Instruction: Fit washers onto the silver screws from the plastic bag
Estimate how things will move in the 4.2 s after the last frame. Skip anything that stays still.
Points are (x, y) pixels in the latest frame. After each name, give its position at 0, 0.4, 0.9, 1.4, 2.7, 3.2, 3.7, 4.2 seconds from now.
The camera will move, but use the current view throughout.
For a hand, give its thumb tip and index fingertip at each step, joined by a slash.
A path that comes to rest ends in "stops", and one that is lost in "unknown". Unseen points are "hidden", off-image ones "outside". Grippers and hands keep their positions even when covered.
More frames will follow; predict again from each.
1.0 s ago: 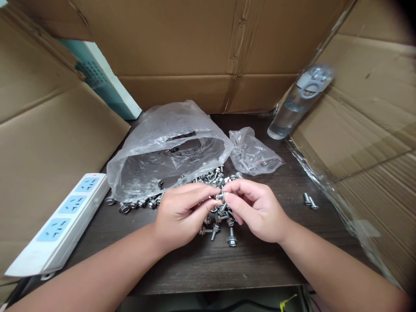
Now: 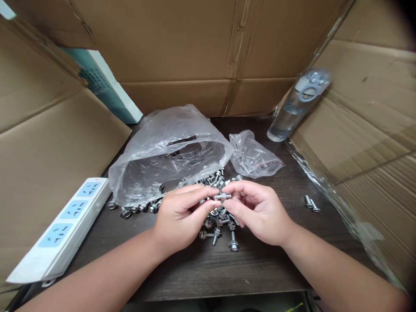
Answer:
left hand: (219, 201)/(224, 196) (220, 204)/(224, 199) (218, 199)/(221, 195) (218, 199)/(223, 193) (222, 204)/(229, 198) (221, 200)/(223, 194) (221, 200)/(223, 192) (223, 210)/(235, 203)
right hand: (225, 203)/(223, 195) (226, 200)/(223, 201) (229, 192)/(225, 194) (226, 201)/(222, 195) (228, 200)/(226, 203) (234, 187)/(229, 195) (228, 200)/(223, 196) (228, 200)/(232, 210)

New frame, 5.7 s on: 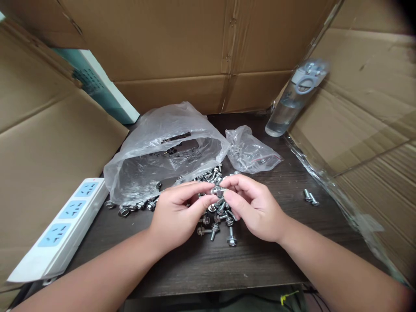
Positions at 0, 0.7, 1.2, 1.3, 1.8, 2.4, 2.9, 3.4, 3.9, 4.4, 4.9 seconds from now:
silver screw with washer and nut: (218, 192) (218, 191) (220, 198) (221, 200) (220, 190) (221, 200) (219, 190) (221, 196) (220, 191) (220, 192) (222, 200)
left hand: (216, 196)/(217, 189) (216, 196)/(217, 187) (219, 203)/(227, 196) (219, 205)/(230, 197) (219, 196)/(219, 188) (218, 206)/(229, 198) (215, 194)/(219, 186) (218, 202)/(226, 191) (217, 198)/(220, 189) (218, 198)/(219, 189) (220, 206)/(230, 198)
right hand: (224, 193)/(221, 193) (221, 197)/(216, 190) (224, 200)/(222, 207) (223, 199)/(225, 211) (224, 198)/(218, 188) (222, 199)/(224, 208) (223, 199)/(218, 189) (221, 201)/(220, 199) (224, 193)/(221, 190) (221, 198)/(219, 192) (222, 195)/(229, 210)

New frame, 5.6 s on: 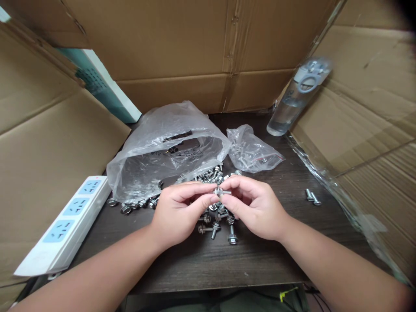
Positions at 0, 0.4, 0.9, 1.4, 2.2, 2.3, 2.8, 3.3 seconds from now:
silver screw with washer and nut: (222, 192) (223, 198) (222, 192) (223, 200) (221, 197) (221, 198) (221, 196) (218, 187)
left hand: (218, 197)/(222, 190) (219, 204)/(230, 196) (219, 197)/(221, 189) (220, 206)/(228, 198) (218, 201)/(225, 194) (219, 204)/(228, 196) (218, 201)/(225, 195) (216, 192)/(220, 187)
right hand: (222, 198)/(220, 195) (224, 190)/(234, 212) (223, 199)/(217, 194) (224, 194)/(230, 212) (221, 198)/(223, 202) (223, 199)/(224, 205) (222, 197)/(222, 199) (233, 174)/(232, 177)

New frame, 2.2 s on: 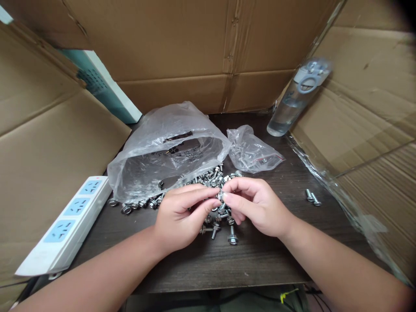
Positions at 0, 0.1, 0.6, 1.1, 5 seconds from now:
silver screw with washer and nut: (221, 197) (222, 198) (221, 197) (218, 188) hidden
silver screw: (309, 196) (309, 196) (309, 196) (309, 196) (207, 243)
left hand: (218, 202)/(226, 195) (219, 204)/(228, 196) (218, 201)/(225, 195) (216, 192)/(220, 187) (210, 239)/(229, 231)
right hand: (221, 198)/(224, 202) (223, 199)/(224, 205) (222, 197)/(222, 199) (233, 174)/(232, 177) unknown

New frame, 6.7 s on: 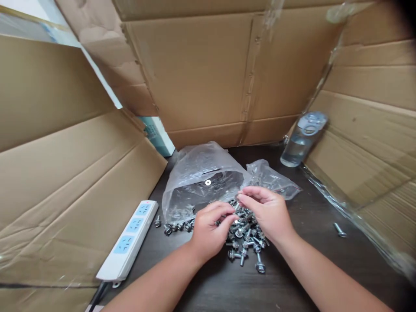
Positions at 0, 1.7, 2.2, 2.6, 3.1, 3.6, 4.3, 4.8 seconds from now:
silver screw: (234, 217) (223, 213) (225, 221) (222, 215) (237, 210) stops
flat silver washer: (239, 195) (223, 215) (226, 221) (222, 215) (232, 211) stops
small silver nut: hidden hidden hidden hidden (252, 199) (245, 204) (241, 207) (242, 208)
left hand: (237, 214)/(238, 214) (226, 218)/(227, 212) (227, 224)/(227, 214) (225, 217)/(226, 211) (237, 215)/(234, 208) (236, 212)/(232, 206) (238, 212)/(234, 211) (235, 213)/(238, 211)

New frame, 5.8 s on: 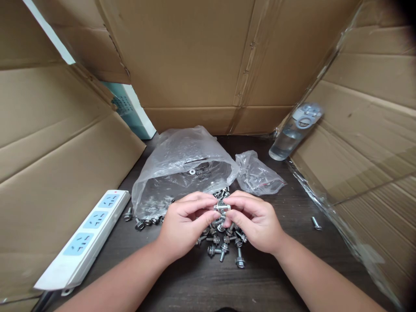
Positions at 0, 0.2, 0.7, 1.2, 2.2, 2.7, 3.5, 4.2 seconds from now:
right hand: (229, 213)/(222, 206) (229, 213)/(221, 206) (228, 205)/(225, 218) (228, 210)/(223, 207) (227, 212)/(223, 205) (226, 211)/(223, 211) (226, 213)/(224, 206) (235, 194)/(231, 214)

